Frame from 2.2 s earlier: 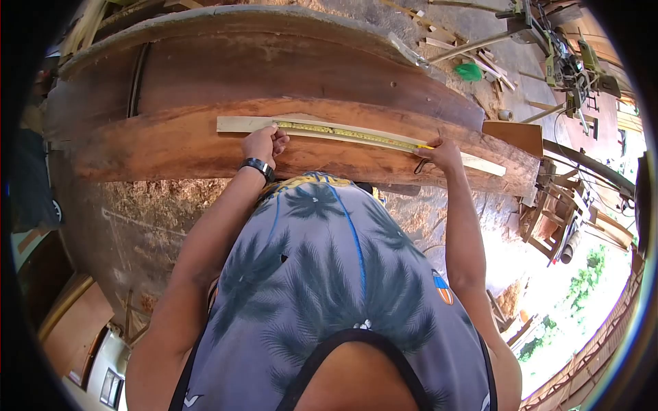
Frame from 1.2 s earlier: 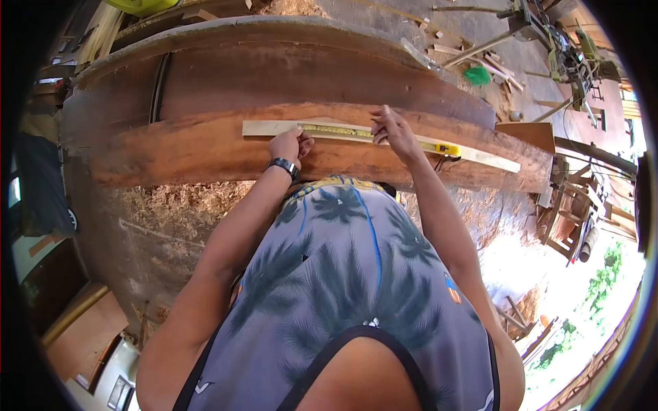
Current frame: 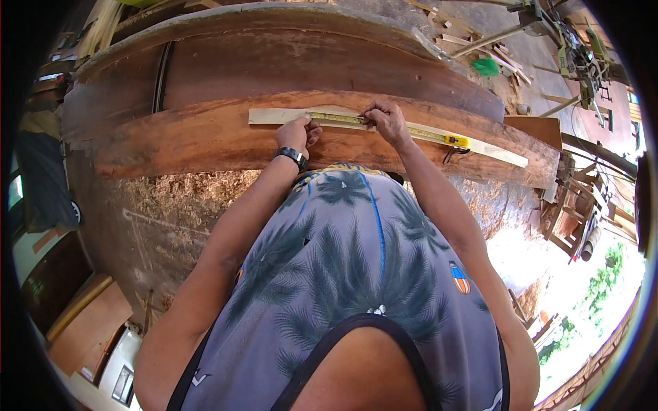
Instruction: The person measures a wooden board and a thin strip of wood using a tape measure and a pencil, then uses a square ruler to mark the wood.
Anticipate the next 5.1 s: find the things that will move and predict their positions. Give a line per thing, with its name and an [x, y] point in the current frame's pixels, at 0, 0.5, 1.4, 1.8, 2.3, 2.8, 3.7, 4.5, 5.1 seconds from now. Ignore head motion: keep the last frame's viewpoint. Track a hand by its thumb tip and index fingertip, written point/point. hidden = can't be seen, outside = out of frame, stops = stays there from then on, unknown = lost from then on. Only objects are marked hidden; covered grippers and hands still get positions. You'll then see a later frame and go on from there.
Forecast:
pencil: [367, 112] [366, 112] [368, 113] [361, 113] [359, 113] [359, 111] [383, 104] [473, 128] [470, 124]
right hand: [370, 112]/[364, 114] [370, 113]/[363, 115] [370, 107]/[363, 110] [365, 110]/[358, 113] [365, 111]/[358, 114] [364, 111]/[357, 114] [387, 96]/[379, 97] [448, 136]/[459, 135] [451, 137]/[458, 134]

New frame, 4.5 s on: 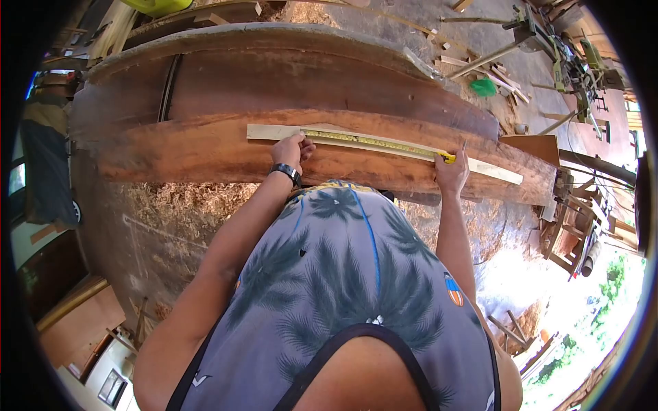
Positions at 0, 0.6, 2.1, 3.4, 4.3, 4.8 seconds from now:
yellow tape measure: [448, 158] [447, 155] [443, 147] [447, 152] [436, 244] [420, 272]
left hand: [300, 132]/[303, 136] [300, 133]/[303, 137] [300, 134]/[303, 139] [300, 133]/[303, 137] [327, 145]/[332, 151] [409, 244]/[404, 247]
right hand: [439, 153]/[449, 152] [442, 154]/[449, 151] [441, 151]/[447, 149] [441, 151]/[449, 149] [428, 238]/[433, 239] [420, 269]/[421, 269]

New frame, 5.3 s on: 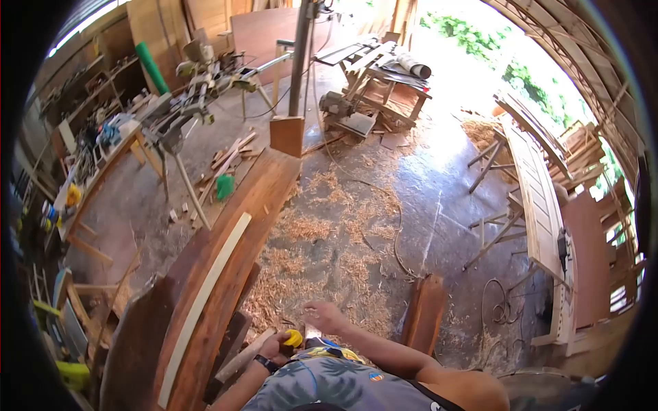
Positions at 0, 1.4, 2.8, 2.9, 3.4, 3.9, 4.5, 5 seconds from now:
yellow tape measure: [293, 338] [358, 212] [451, 134] [451, 132] [460, 122] [456, 110] [443, 94] [448, 92]
left hand: [284, 331]/[296, 332] [364, 207]/[366, 215] [454, 133]/[456, 136] [455, 131]/[456, 134] [461, 121]/[463, 123] [454, 108]/[456, 109] [438, 92]/[441, 93] [443, 89]/[444, 90]
right hand: [304, 319]/[304, 308] [379, 226]/[384, 226] [465, 197]/[463, 199] [470, 192]/[469, 193] [473, 166]/[472, 167] [462, 120]/[461, 123] [430, 76]/[430, 76] [426, 66]/[425, 64]

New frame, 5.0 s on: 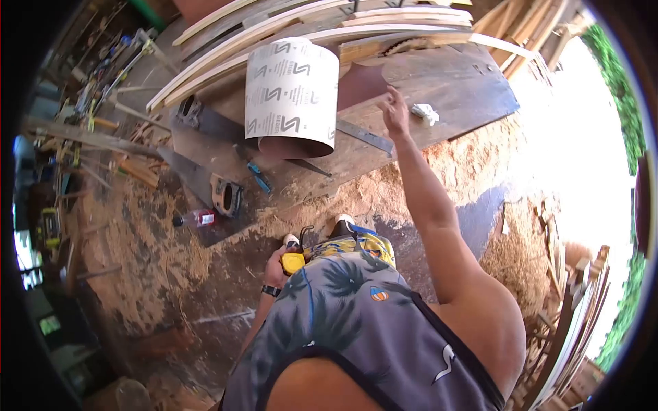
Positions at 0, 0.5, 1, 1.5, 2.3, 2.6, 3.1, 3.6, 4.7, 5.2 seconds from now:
yellow tape measure: [293, 263] [306, 285] [287, 307] [272, 323] [183, 347] [166, 350] [148, 352] [114, 340] [96, 318] [83, 313]
pencil: hidden hidden hidden hidden hidden hidden [114, 302] [96, 312] [78, 285] hidden
try square with yellow handle: [364, 136] [349, 128] hidden hidden [173, 336] [149, 344] [136, 342] [106, 332] [82, 300] [75, 296]
left hand: [281, 247]/[294, 249] [299, 271]/[304, 270] unknown
right hand: [379, 105]/[389, 92] [356, 132]/[361, 116] unknown

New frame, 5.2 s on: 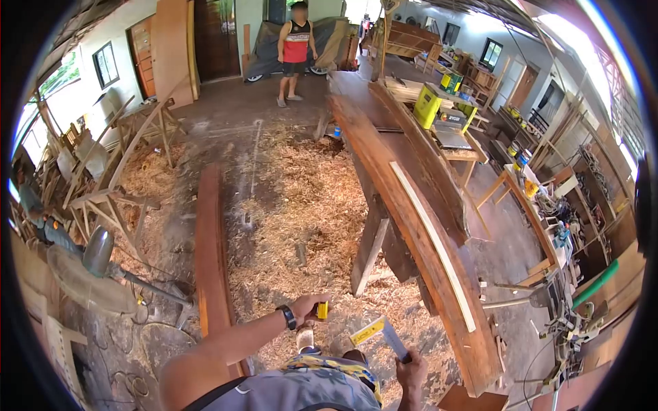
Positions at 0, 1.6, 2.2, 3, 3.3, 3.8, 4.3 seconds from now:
yellow tape measure: [322, 309] [406, 208] [383, 152] stops
pencil: hidden hidden [440, 250] [423, 228] [412, 223] [414, 222] [420, 209]
try square with yellow handle: [387, 329] [452, 254] [434, 231] [428, 211] [418, 203] stops
left hand: [327, 300]/[330, 305] [409, 209]/[407, 209] [383, 156]/[384, 149] [408, 197]/[423, 186] [406, 200]/[423, 197] stops
right hand: [396, 360]/[404, 357] [455, 273]/[459, 272] [419, 241]/[426, 247] [411, 216]/[418, 222] [398, 210]/[409, 215] [403, 221]/[415, 220] [418, 210]/[421, 212]

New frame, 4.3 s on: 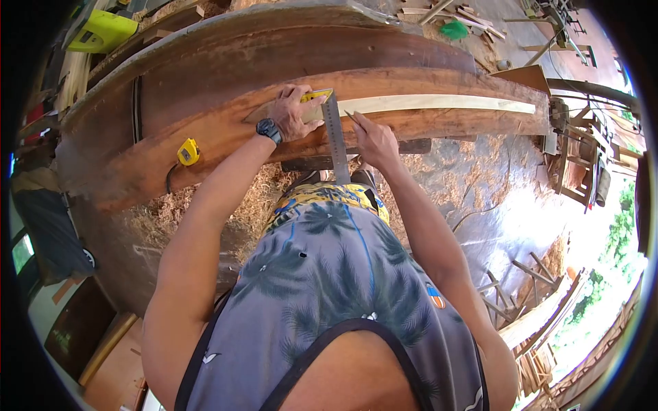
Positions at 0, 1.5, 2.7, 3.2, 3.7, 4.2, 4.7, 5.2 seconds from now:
pencil: [352, 117] [390, 110] [386, 101] [397, 99] [393, 101] [390, 100] hidden hidden
try square with yellow handle: [332, 116] [346, 115] [375, 110] [376, 110] [382, 110] [381, 110] [381, 109] [406, 92]
thin pale wood strip: [401, 102] [414, 102] [424, 102] stops
left hand: [318, 122]/[324, 99] [328, 103]/[338, 94] [357, 98]/[371, 90] [358, 101]/[368, 90] [358, 102]/[371, 90] [355, 102]/[372, 91] [356, 102]/[370, 90] [359, 114]/[362, 91]
right hand: [358, 127]/[354, 113] [396, 116]/[398, 106] [389, 111]/[388, 103] [403, 106]/[399, 101] [398, 109]/[395, 103] [395, 110]/[394, 101] [398, 135]/[396, 130] [407, 134]/[420, 117]

